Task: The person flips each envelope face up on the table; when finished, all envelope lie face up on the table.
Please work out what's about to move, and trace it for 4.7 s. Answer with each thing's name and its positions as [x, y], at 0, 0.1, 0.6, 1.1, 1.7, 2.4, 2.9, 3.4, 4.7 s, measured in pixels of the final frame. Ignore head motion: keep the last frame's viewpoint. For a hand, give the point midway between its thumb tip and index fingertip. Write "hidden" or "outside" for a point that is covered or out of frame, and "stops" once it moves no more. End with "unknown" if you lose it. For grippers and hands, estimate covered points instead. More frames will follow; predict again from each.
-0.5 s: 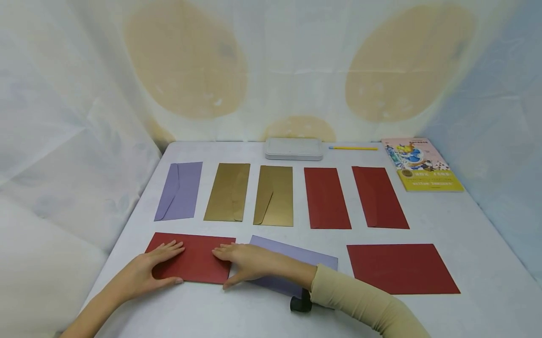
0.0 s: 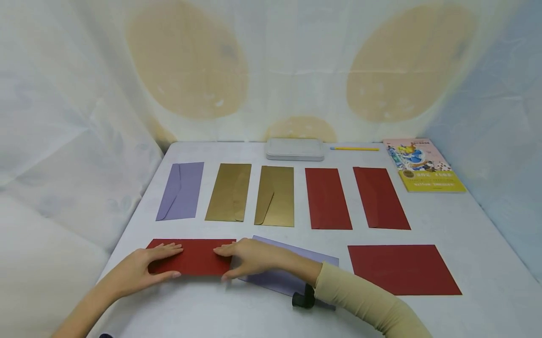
red envelope: [190, 257] [190, 257] [190, 255] [188, 248] [185, 240] [186, 239] [188, 236] [190, 243] [195, 256]
left hand: [182, 262] [180, 262] [176, 258] [177, 244] [142, 233] [143, 232] [147, 226] [152, 229] [168, 251]
right hand: [220, 266] [219, 265] [218, 255] [217, 251] [221, 236] [221, 233] [223, 226] [226, 229] [233, 248]

